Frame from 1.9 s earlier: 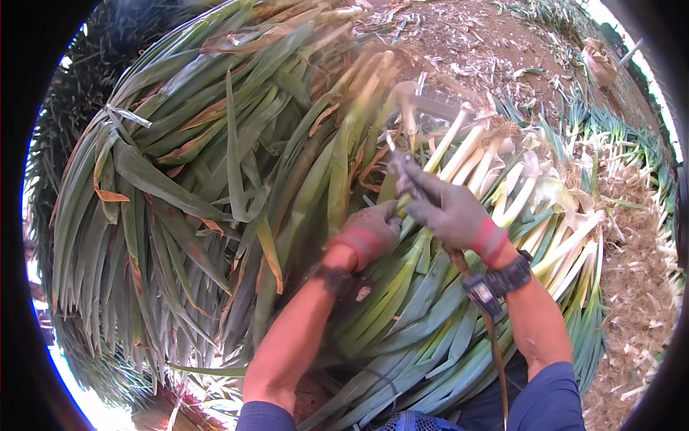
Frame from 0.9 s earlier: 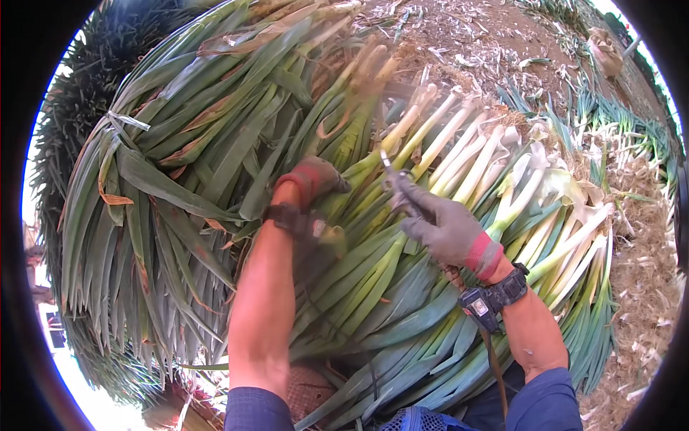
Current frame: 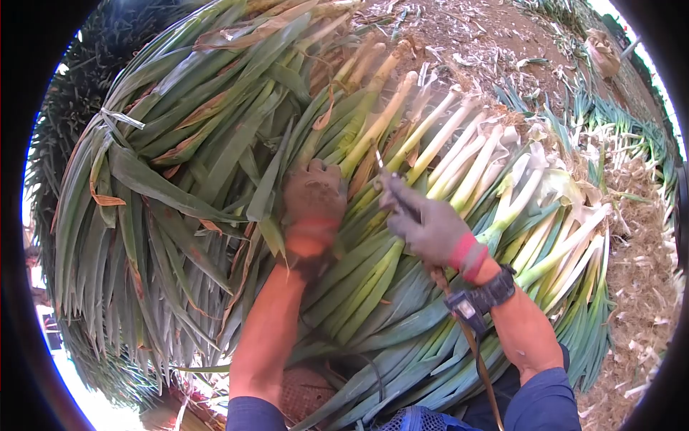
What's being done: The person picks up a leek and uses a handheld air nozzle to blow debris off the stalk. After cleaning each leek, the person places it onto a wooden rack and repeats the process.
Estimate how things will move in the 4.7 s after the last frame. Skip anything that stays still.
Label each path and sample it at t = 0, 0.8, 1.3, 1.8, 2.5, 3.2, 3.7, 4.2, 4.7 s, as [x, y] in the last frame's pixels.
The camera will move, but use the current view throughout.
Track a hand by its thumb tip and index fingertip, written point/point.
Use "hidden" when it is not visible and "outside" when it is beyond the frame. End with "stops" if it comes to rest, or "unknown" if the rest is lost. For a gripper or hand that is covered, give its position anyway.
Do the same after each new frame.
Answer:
air nozzle with hose: [390, 185] [411, 129] [417, 134] [408, 194] [419, 168] [393, 104] [408, 104] [418, 109] [402, 169]
thick leek: [340, 175] [344, 175] [345, 176] [352, 164] [397, 169] stops
thick leek: [344, 138] [344, 138] [344, 138] [344, 138] [357, 120] [362, 107] [360, 152] [361, 156] [357, 160]
left hand: [342, 185]/[330, 175] [346, 193]/[330, 176] [348, 197]/[332, 175] [352, 182]/[341, 162] [362, 140]/[353, 127] [355, 121]/[349, 117] [362, 173]/[346, 161] [362, 175]/[349, 165] [357, 179]/[345, 171]
right hand: [395, 221]/[394, 178] [409, 146]/[409, 124] [411, 159]/[415, 131] [424, 231]/[412, 187] [434, 201]/[428, 165] [395, 115]/[393, 97] [405, 116]/[407, 100] [413, 115]/[416, 94] [410, 201]/[403, 168]

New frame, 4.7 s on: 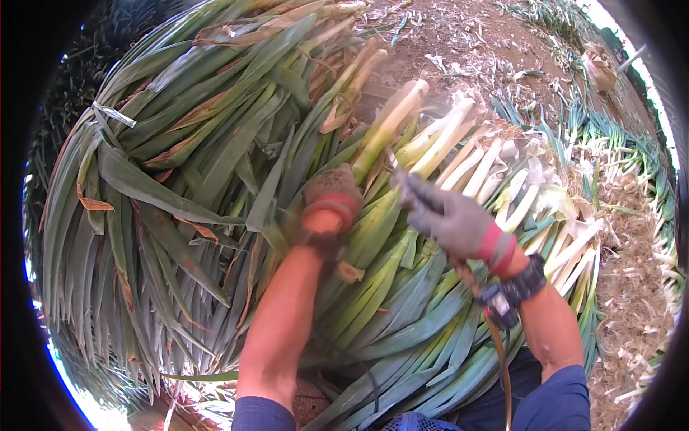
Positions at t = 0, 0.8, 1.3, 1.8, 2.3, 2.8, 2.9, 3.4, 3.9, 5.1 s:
air nozzle with hose: [405, 183] [427, 130] [407, 191] [415, 191] [388, 170] [381, 171] [378, 157] [377, 112] [381, 139] [392, 175]
thick leek: [357, 170] [352, 175] [385, 199] [373, 173] [373, 173] [373, 173] [373, 173] [373, 173] [373, 173] hidden
thin leek: hidden [323, 127] [323, 127] [330, 125] [354, 144] [352, 147] [353, 146] [352, 155] [352, 166] [408, 225]
leek with loose skin: hidden hidden hidden hidden [363, 113] [363, 113] [363, 113] [363, 113] [363, 113] [359, 157]
left hand: [355, 189]/[342, 181] [353, 196]/[338, 186] [380, 215]/[371, 203] [320, 128]/[318, 118] [360, 157]/[347, 152] [362, 159]/[342, 134] [361, 159]/[341, 133] [353, 169]/[342, 147] [354, 183]/[342, 161] [368, 194]/[365, 189]
right hand: [412, 216]/[405, 181] [420, 136]/[428, 116] [418, 231]/[411, 189] [427, 234]/[423, 193] [400, 201]/[391, 161] [396, 201]/[390, 164] [385, 180]/[378, 147] [372, 116]/[372, 109] [384, 162]/[383, 132] [399, 207]/[394, 170]

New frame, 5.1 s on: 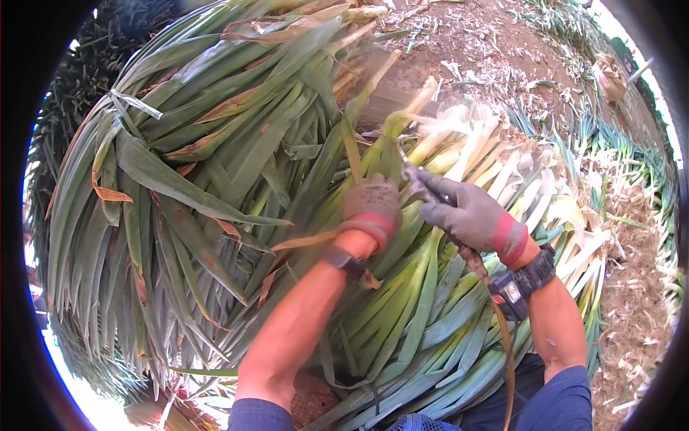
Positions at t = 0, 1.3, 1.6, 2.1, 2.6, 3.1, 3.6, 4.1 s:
air nozzle with hose: [416, 181] [403, 184] [406, 167] [415, 116] [417, 118] [408, 171] [405, 168] [417, 133]
leek with loose skin: [381, 162] [361, 156] [362, 156] [365, 150] [361, 152] stops
left hand: [388, 198]/[385, 193] [346, 145]/[340, 146] [348, 143]/[339, 148] [359, 173]/[354, 164] [349, 161]/[345, 158] [358, 166]/[346, 160] [366, 170]/[347, 163] [360, 170]/[345, 166]
right hand: [423, 212]/[417, 176] [409, 204]/[404, 171] [406, 190]/[406, 158] [422, 127]/[422, 111] [420, 123]/[419, 109] [406, 184]/[407, 156] [404, 183]/[409, 157] [413, 144]/[411, 121]

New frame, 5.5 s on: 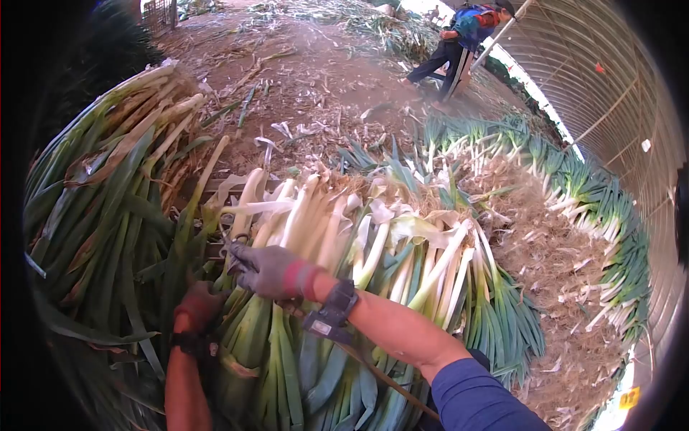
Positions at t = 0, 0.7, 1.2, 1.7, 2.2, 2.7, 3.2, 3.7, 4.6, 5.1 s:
air nozzle with hose: [235, 256] [225, 249] [205, 249] [209, 259] [212, 250] [210, 201] [224, 231] [227, 236] [415, 361] [452, 424]
leek with loose skin: [224, 280] [214, 270] [214, 270] [214, 270] [214, 270] [214, 270] [214, 270] [214, 270] hidden hidden
thin leek: [185, 224] [199, 231] [194, 243] [202, 237] [204, 244] [206, 247] [211, 256] [213, 266] [213, 282] hidden
pile of cleaned leeks: [328, 307] [328, 307] [328, 307] [328, 307] [328, 307] [328, 307] [328, 307] [328, 307] [320, 323] [371, 329]
left hand: [232, 291]/[219, 290] [188, 258]/[185, 250] [205, 261]/[204, 261] [187, 244]/[188, 244] [196, 258]/[186, 252] [197, 261]/[187, 254] [200, 269]/[191, 266] [197, 282]/[194, 278] [219, 299]/[222, 294] [310, 330]/[324, 329]
right hand: [242, 275]/[230, 242] [230, 280]/[224, 245] [209, 270]/[208, 243] [214, 286]/[209, 259] [215, 267]/[209, 243] [213, 215]/[210, 196] [224, 248]/[223, 223] [228, 253]/[225, 226] [442, 393]/[419, 352] outside/[453, 414]

